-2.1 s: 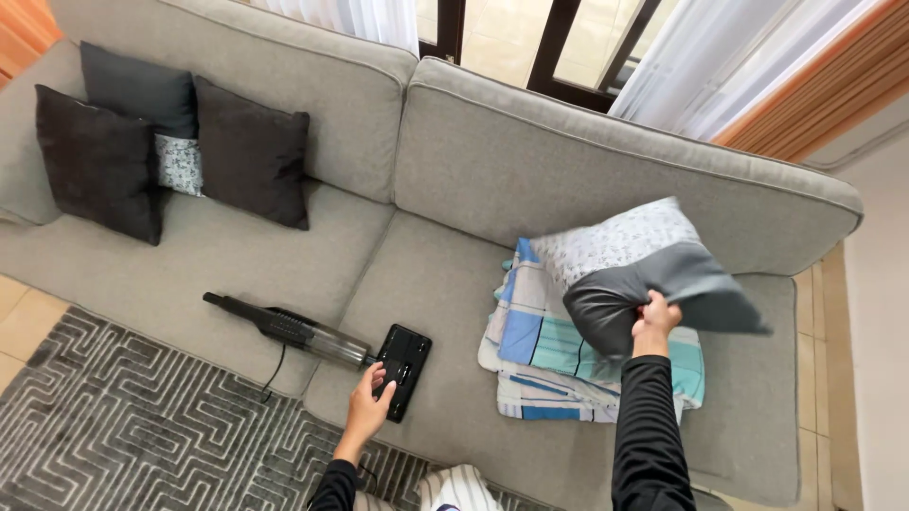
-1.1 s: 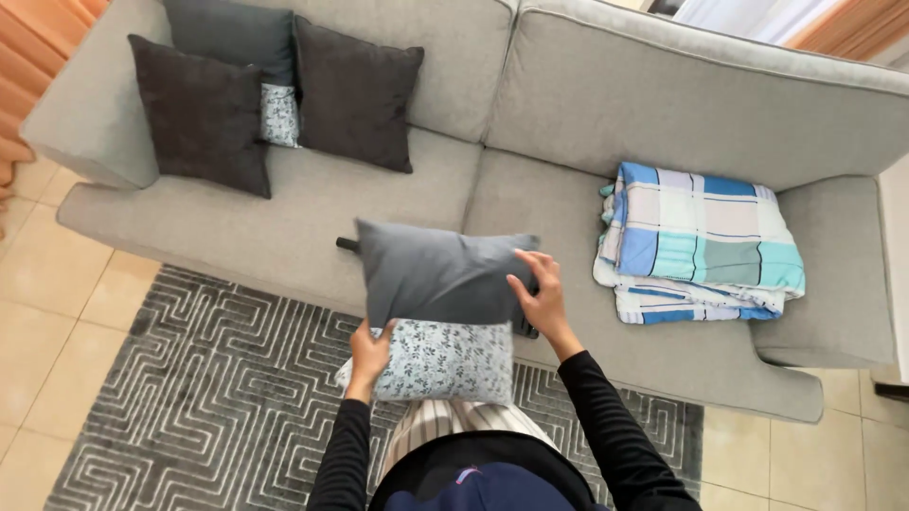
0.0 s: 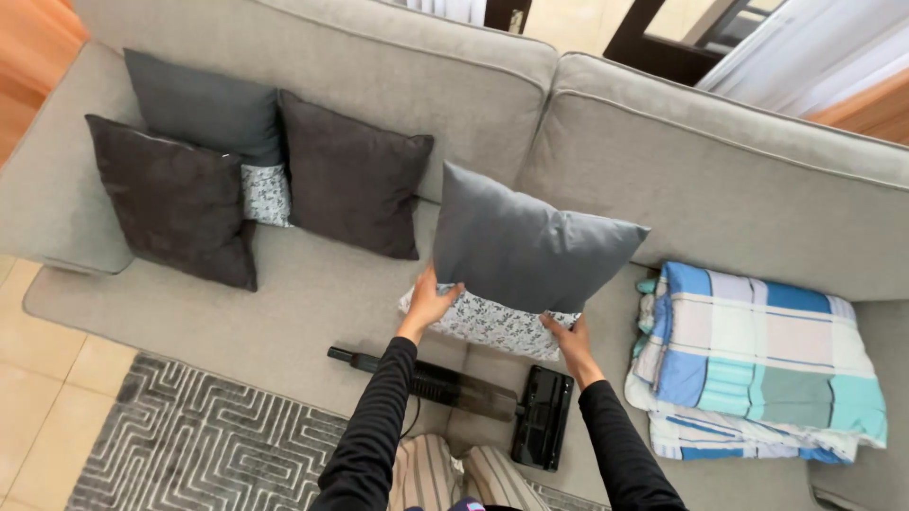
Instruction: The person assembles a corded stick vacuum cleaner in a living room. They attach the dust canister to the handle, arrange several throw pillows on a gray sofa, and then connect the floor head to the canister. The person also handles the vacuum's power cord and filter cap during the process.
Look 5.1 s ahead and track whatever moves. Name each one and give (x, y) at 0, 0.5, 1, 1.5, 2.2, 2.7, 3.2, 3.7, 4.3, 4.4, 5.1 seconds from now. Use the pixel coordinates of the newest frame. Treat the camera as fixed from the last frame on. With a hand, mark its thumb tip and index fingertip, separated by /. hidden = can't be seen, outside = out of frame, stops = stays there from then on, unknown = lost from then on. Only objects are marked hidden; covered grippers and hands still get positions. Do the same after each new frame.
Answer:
gray pillow with floral band: (518, 265) (362, 219) (322, 192) (322, 225) stops
black corded vacuum motor body with handle: (419, 378) (419, 378) (419, 378) (419, 378) (387, 383) (425, 422) (509, 392) (441, 414) (423, 429) (427, 435) (419, 470)
clear dust canister with black floor head: (523, 410) (523, 410) (523, 410) (523, 410) (513, 422) (534, 447) (579, 437) (528, 455) (530, 470) stops
left hand: (461, 286)/(446, 263) (304, 236)/(282, 216) (323, 216)/(296, 184) (404, 310)/(403, 272) (384, 413)/(379, 373) (411, 479)/(398, 444) (439, 484)/(431, 451) (430, 464)/(421, 435) (415, 482)/(409, 447) (413, 493)/(408, 453) outside/(436, 461)
right hand: (544, 316)/(557, 297) (390, 271)/(408, 256) (388, 258)/(409, 227) (538, 389)/(563, 394) outside outside (513, 502)/(514, 487) (499, 456)/(506, 460) (466, 454)/(496, 454) (454, 462)/(489, 448) outside/(465, 503)

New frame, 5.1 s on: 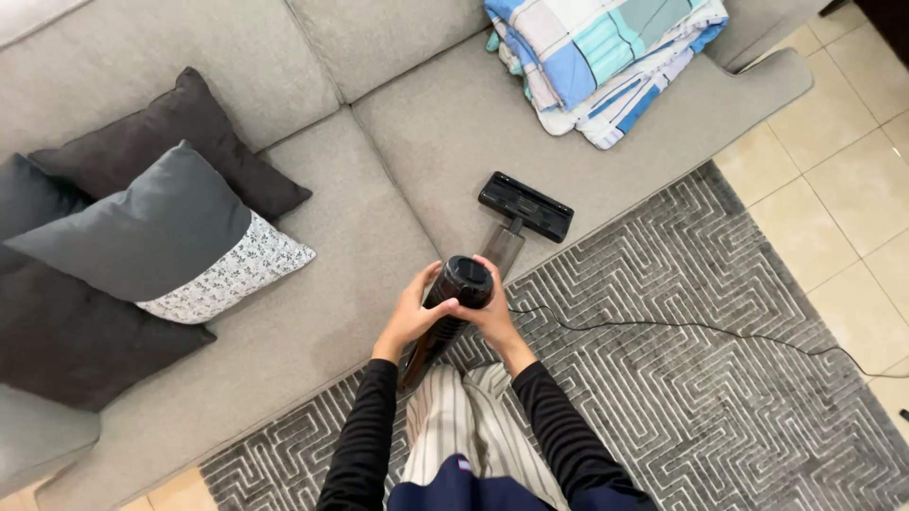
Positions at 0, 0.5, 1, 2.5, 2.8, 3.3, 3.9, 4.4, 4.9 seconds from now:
black corded vacuum motor body with handle: (452, 305) (393, 288) (382, 217) (357, 246) (361, 249) (323, 250) (268, 252) (178, 200) (144, 189)
left hand: (454, 299)/(434, 261) (406, 282)/(405, 254) (417, 253)/(389, 191) (396, 259)/(364, 207) (403, 257)/(363, 207) (389, 259)/(335, 195) (379, 290)/(340, 212) (348, 245)/(365, 201) (335, 255)/(361, 207)
right hand: (449, 305)/(474, 255) (421, 284)/(420, 239) (427, 253)/(444, 222) (417, 246)/(424, 235) (417, 245)/(423, 234) (419, 242)/(420, 232) (465, 234)/(411, 235) (436, 230)/(395, 224) (427, 232)/(389, 226)

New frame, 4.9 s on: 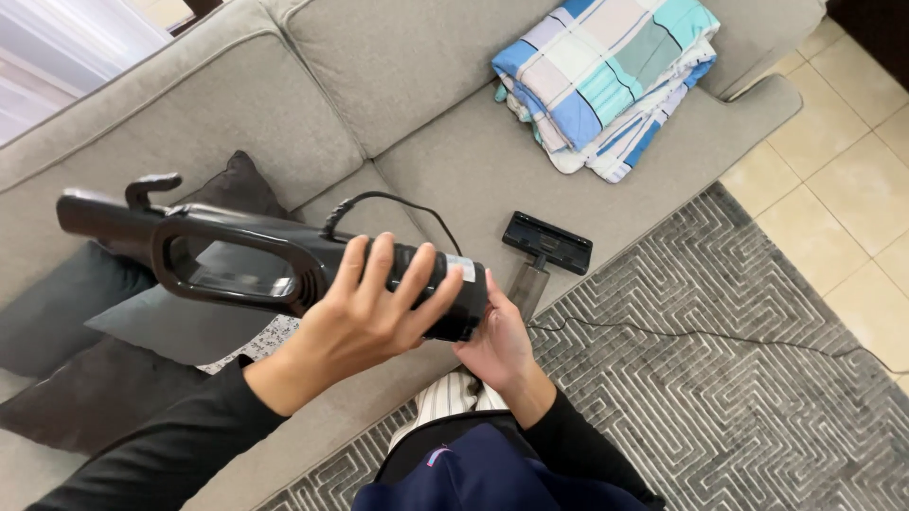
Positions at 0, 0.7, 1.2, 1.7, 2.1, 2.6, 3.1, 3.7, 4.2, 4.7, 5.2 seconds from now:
black corded vacuum motor body with handle: (305, 267) (387, 298) (375, 315) (404, 307) (429, 300) (441, 304) (440, 307) (445, 310) (467, 311) (473, 311) (476, 315)
left hand: (429, 306)/(456, 264) (414, 304)/(374, 256) (397, 318)/(359, 276) (425, 330)/(386, 269) (453, 331)/(409, 261) (466, 345)/(417, 263) (467, 351)/(415, 266) (479, 351)/(421, 268) (497, 357)/(446, 270) (505, 365)/(451, 274) (508, 362)/(456, 275)
right hand: (488, 276)/(455, 273) (509, 298)/(523, 306) (482, 273)/(455, 267) (485, 270)/(478, 266) (518, 288)/(515, 286) (513, 330)/(515, 323) (511, 348)/(527, 327) (515, 348)/(518, 342) (528, 358)/(531, 352) (533, 369)/(535, 359) (544, 362)/(538, 360)

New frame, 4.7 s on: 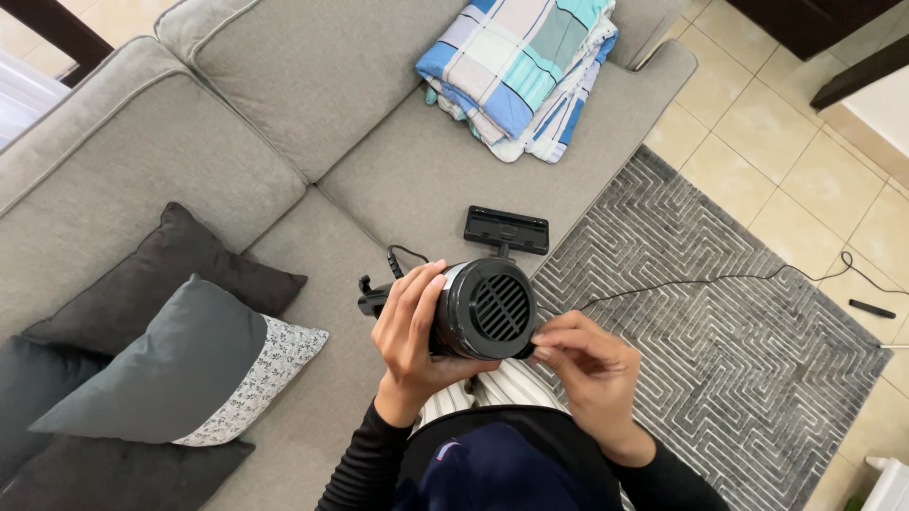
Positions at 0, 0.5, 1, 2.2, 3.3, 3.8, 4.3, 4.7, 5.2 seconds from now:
black corded vacuum motor body with handle: (472, 309) (476, 312) (477, 312) (477, 307) (474, 300) (478, 308) (422, 294) (394, 255) (380, 252)
left hand: (513, 353)/(444, 278) (515, 349)/(449, 278) (516, 355)/(452, 278) (517, 343)/(442, 277) (511, 335)/(448, 273) (516, 343)/(448, 283) (490, 327)/(475, 268) (490, 302)/(502, 271) (480, 298)/(483, 271)
right hand: (537, 350)/(537, 340) (545, 341)/(539, 340) (540, 341)/(536, 341) (512, 355)/(535, 334) (523, 347)/(531, 323) (512, 359)/(532, 334) (559, 283)/(515, 286) (500, 275)/(478, 271) (484, 269)/(464, 265)

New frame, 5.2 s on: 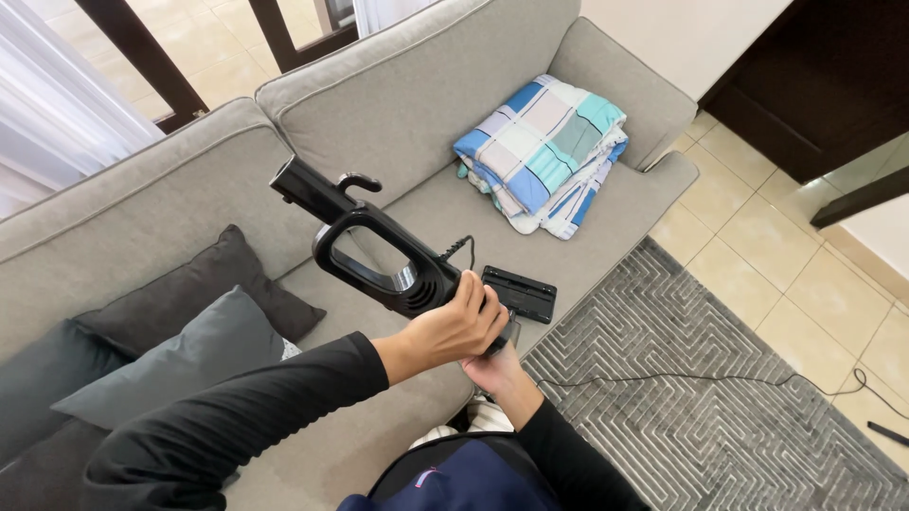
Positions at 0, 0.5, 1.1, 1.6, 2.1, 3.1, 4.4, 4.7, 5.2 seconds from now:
black corded vacuum motor body with handle: (405, 270) (399, 261) (392, 271) (385, 295) (376, 273) (424, 321) (463, 323) (467, 322) (475, 316)
left hand: (484, 321)/(489, 297) (490, 321)/(504, 292) (485, 320)/(499, 289) (470, 329)/(490, 295) (473, 327)/(497, 301) (446, 331)/(414, 278) (483, 340)/(452, 278) (489, 346)/(447, 276) (497, 345)/(454, 270)
right hand: (491, 315)/(473, 310) (505, 303)/(473, 292) (497, 301)/(474, 293) (501, 313)/(477, 307) (500, 314)/(477, 305) (502, 325)/(491, 332) (513, 315)/(511, 309) (516, 325)/(515, 318) (526, 330)/(526, 320)

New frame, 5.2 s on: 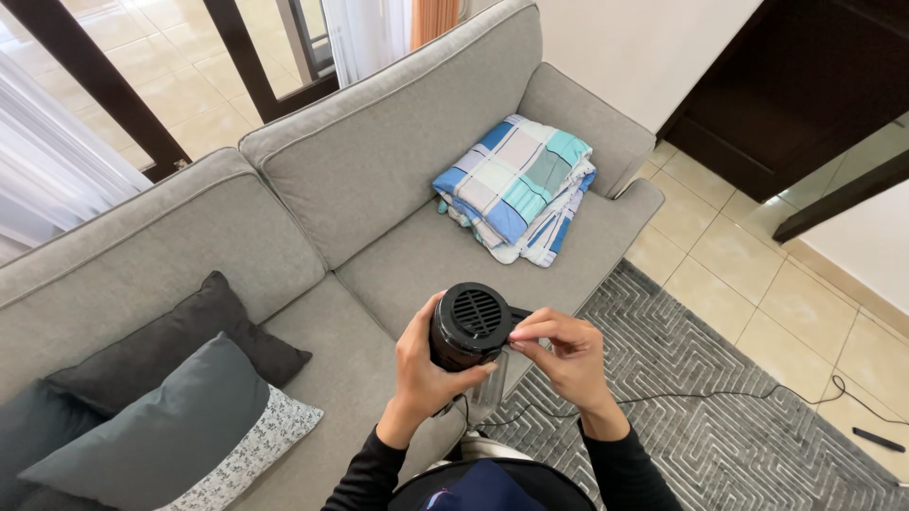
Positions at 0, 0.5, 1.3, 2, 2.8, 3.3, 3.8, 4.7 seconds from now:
black corded vacuum motor body with handle: (466, 335) (465, 332) (459, 322) (434, 312) (445, 300) (444, 302) (445, 301) (475, 306)
left hand: (489, 362)/(443, 291) (491, 352)/(447, 292) (480, 336)/(446, 295) (451, 316)/(421, 283) (479, 323)/(417, 262) (478, 325)/(414, 267) (476, 322)/(411, 269) (510, 331)/(447, 270)
right hand: (516, 346)/(515, 335) (501, 338)/(502, 332) (487, 324)/(490, 318) (483, 292)/(482, 285) (492, 303)/(491, 298) (489, 313)/(482, 303) (486, 320)/(485, 303) (517, 325)/(518, 314)

